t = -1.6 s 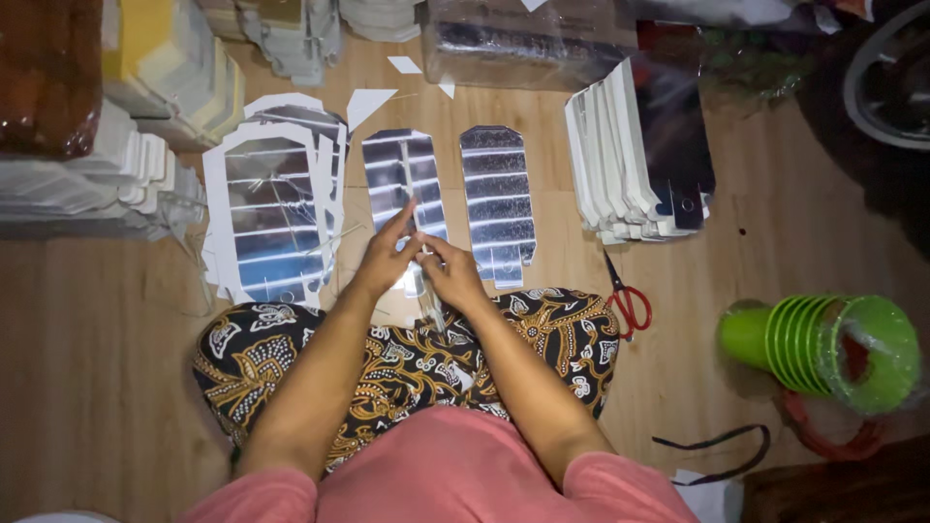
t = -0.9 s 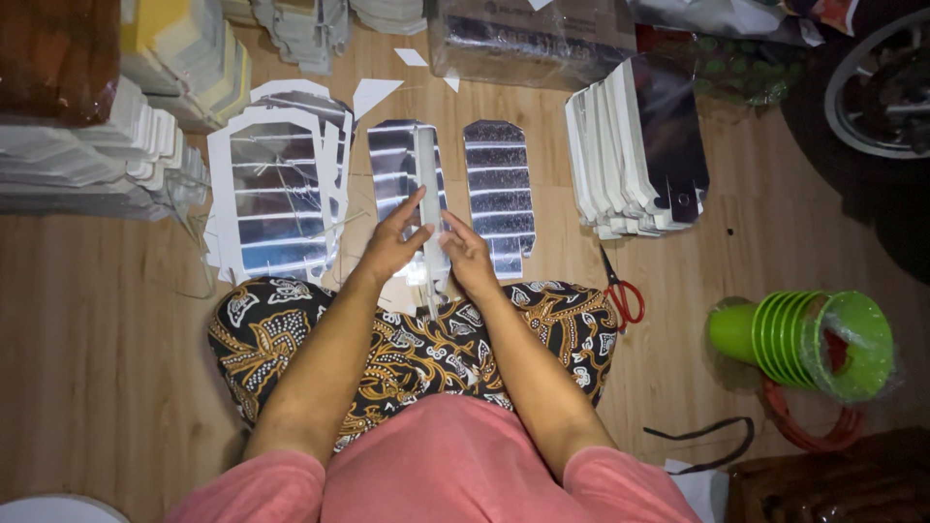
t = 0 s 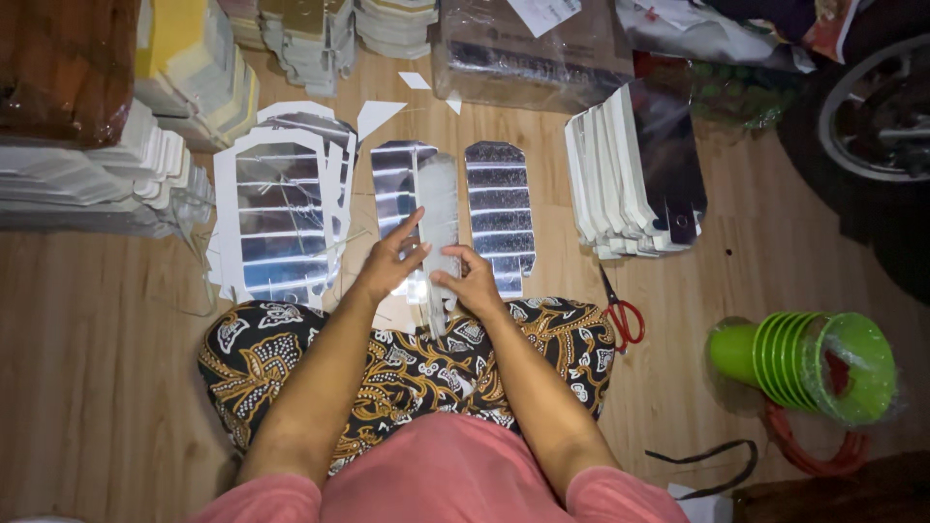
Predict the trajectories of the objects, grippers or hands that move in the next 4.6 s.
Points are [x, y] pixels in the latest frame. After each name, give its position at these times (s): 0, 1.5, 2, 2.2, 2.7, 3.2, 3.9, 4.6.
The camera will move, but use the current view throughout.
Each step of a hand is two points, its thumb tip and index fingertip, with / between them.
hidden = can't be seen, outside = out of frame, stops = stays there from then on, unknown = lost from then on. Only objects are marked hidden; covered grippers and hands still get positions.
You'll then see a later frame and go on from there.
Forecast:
right hand: [433, 277]/[440, 253] [451, 262]/[441, 243] [445, 268]/[444, 240] [435, 268]/[436, 251] [445, 265]/[436, 245] [445, 265]/[438, 243] [436, 273]/[440, 252] [444, 270]/[448, 248]

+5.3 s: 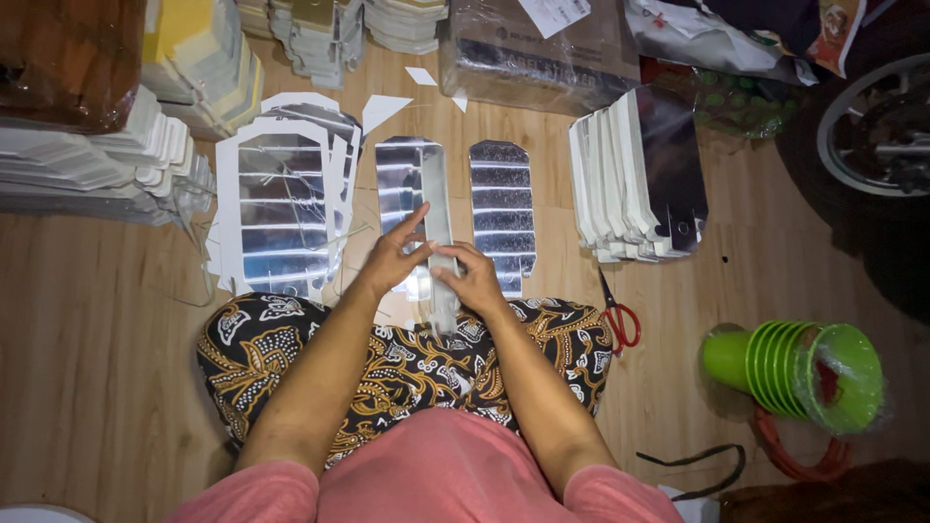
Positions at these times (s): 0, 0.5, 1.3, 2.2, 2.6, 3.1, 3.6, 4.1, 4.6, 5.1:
right hand: [435, 272]/[438, 250] [453, 262]/[443, 246] [442, 272]/[449, 250] [434, 274]/[441, 249] [449, 267]/[442, 246] [442, 272]/[444, 241] [439, 273]/[444, 240] [438, 272]/[439, 250] [461, 263]/[457, 239] [440, 263]/[443, 237]

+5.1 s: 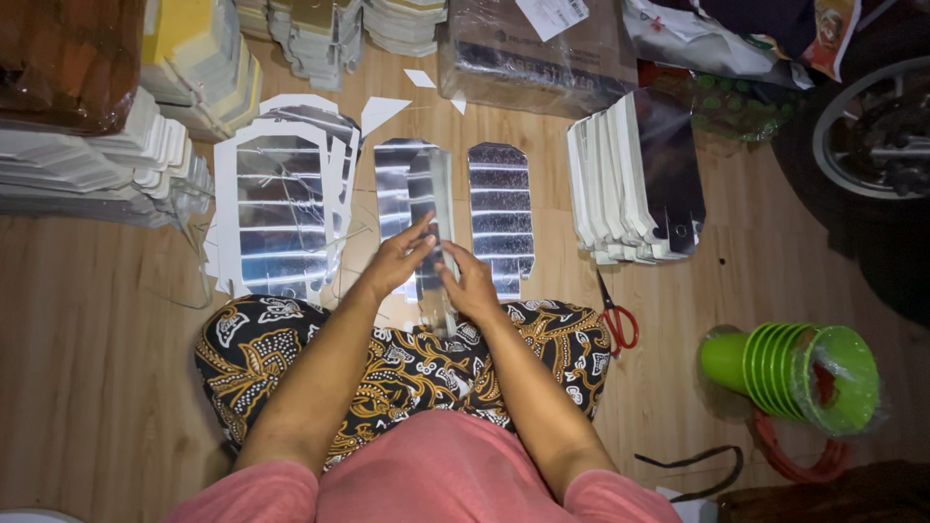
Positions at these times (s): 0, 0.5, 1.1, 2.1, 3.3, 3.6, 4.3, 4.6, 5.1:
bunch of silver die-cut cards: [434, 237] [439, 238] [431, 229] [438, 226] [483, 230] [498, 224] [506, 219] stops
silver die-cut card: hidden hidden hidden hidden hidden [395, 214] [395, 214] [409, 220] [436, 192]
left hand: [434, 241]/[430, 211] [424, 236]/[417, 218] [405, 233]/[386, 222] [310, 218]/[267, 193] [379, 248]/[354, 245] [399, 239]/[383, 221] [391, 248]/[360, 241] [392, 252]/[371, 238] [399, 236]/[369, 240]
right hand: [439, 264]/[441, 238] [456, 265]/[466, 226] [447, 267]/[464, 228] [453, 265]/[471, 229] [496, 245]/[512, 214] [512, 247]/[517, 220] [453, 246]/[468, 235] [414, 265]/[453, 240] [475, 229]/[476, 229]

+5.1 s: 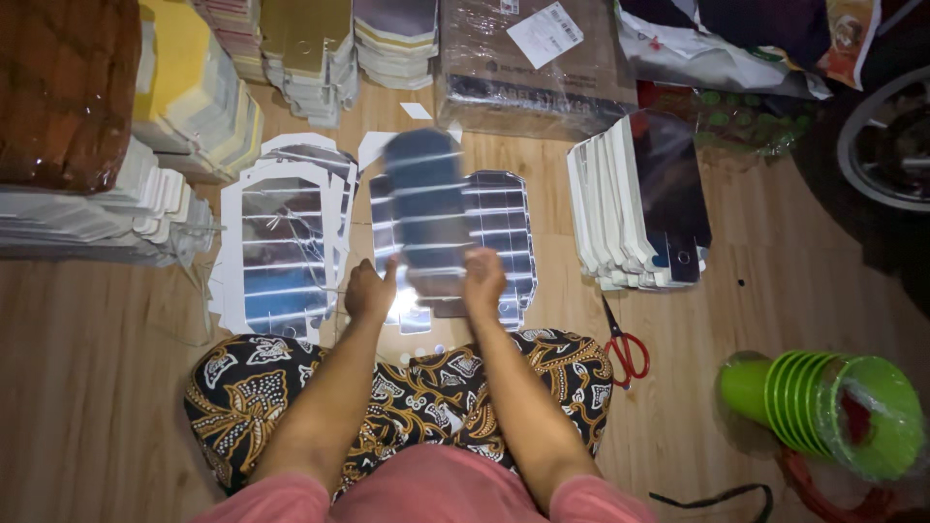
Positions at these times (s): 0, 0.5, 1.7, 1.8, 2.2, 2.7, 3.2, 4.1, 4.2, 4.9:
silver die-cut card: [432, 218] [484, 243] hidden hidden hidden hidden hidden hidden hidden hidden
silver die-cut card: hidden [411, 245] [464, 222] [486, 232] [490, 246] [490, 246] [490, 246] hidden hidden hidden
silver die-cut card: hidden hidden hidden [402, 247] [402, 247] [407, 247] [411, 245] [490, 248] [488, 248] hidden
left hand: [397, 263]/[370, 268] [394, 265]/[382, 264] [404, 264]/[372, 254] [404, 277]/[360, 256] [404, 281]/[364, 261] [400, 290]/[375, 275] [422, 266]/[407, 252] [416, 263]/[410, 250] [418, 263]/[410, 251] [453, 263]/[434, 252]
right hand: [472, 254]/[474, 253] [494, 264]/[518, 251] [479, 263]/[495, 246] [503, 259]/[518, 244] [447, 278]/[456, 263] [418, 285]/[443, 269] [432, 269]/[430, 268] [516, 258]/[522, 251] [503, 254]/[517, 249] [506, 263]/[525, 258]

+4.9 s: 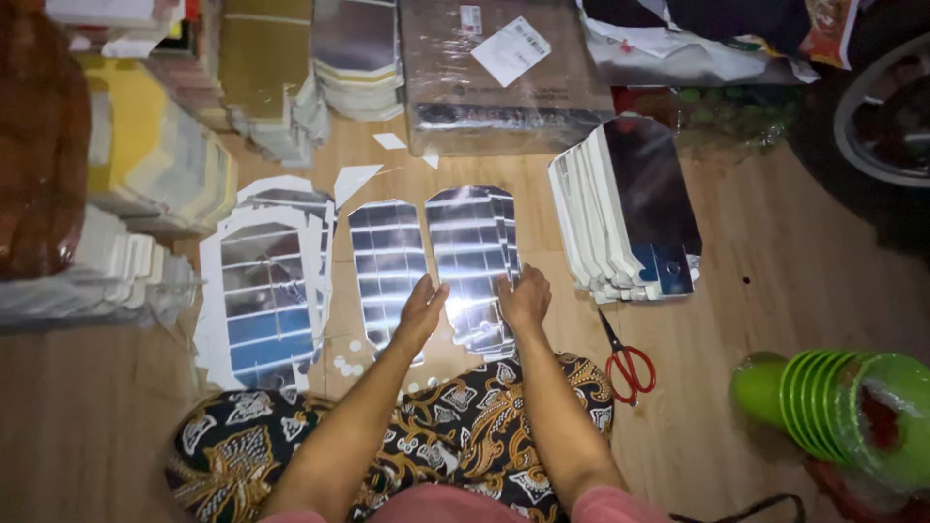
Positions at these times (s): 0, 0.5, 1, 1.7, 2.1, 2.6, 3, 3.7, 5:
stack of silver die-cut cards: [474, 269] [487, 258] [483, 259] [481, 236] [488, 246] [491, 248] [489, 257] [474, 250] [722, 150]
left hand: [445, 288]/[427, 277] [439, 268]/[441, 275] [423, 278]/[429, 282] [474, 217]/[448, 178] [483, 233]/[463, 201] [462, 215]/[438, 196] [457, 212]/[429, 189] [454, 212]/[426, 189] [390, 312]/[359, 298]
right hand: [501, 281]/[521, 272] [492, 273]/[517, 282] [493, 272]/[494, 265] [481, 297]/[488, 287] [487, 307]/[496, 295] [515, 299]/[565, 290] [560, 324]/[563, 320] [503, 306]/[510, 293] [703, 209]/[720, 192]

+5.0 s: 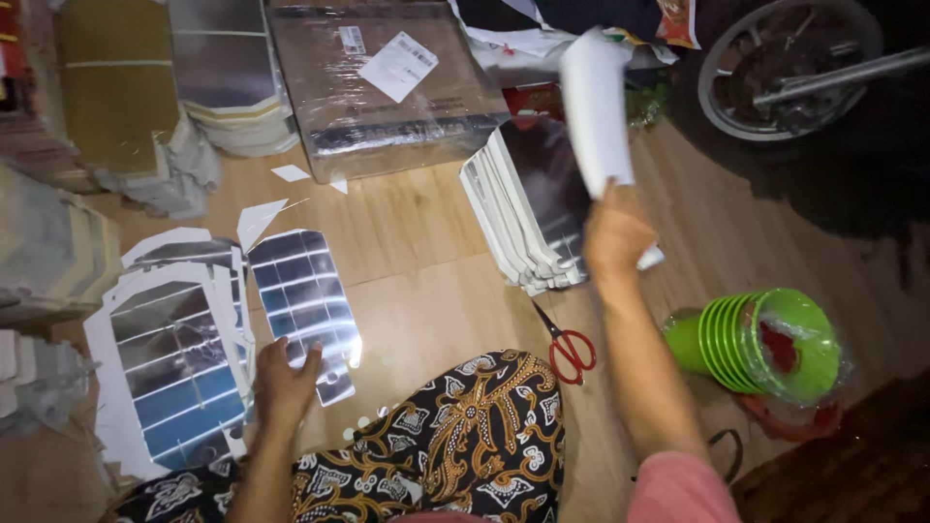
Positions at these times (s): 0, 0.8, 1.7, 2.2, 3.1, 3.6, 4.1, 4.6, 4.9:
stack of silver die-cut cards: [604, 142] [571, 186] stops
banded bundle of silver cards: [222, 41] [222, 41] [222, 41] [222, 41] [222, 41] [201, 17] [197, 1] [325, 263] [376, 406]
left hand: [318, 350]/[282, 341] [336, 354]/[292, 350] [334, 377]/[308, 371] [331, 367]/[297, 363] [299, 342]/[274, 339] [305, 329]/[281, 328] [301, 321]/[279, 319] [200, 343]/[247, 326] [300, 422]/[338, 389]
right hand: [601, 197]/[612, 180] [423, 378]/[430, 360] [374, 437]/[374, 426] [372, 388]/[376, 370] [289, 100]/[279, 99] [280, 55]/[282, 72] [257, 36]/[265, 31] [437, 230]/[416, 227] [440, 301]/[429, 310]

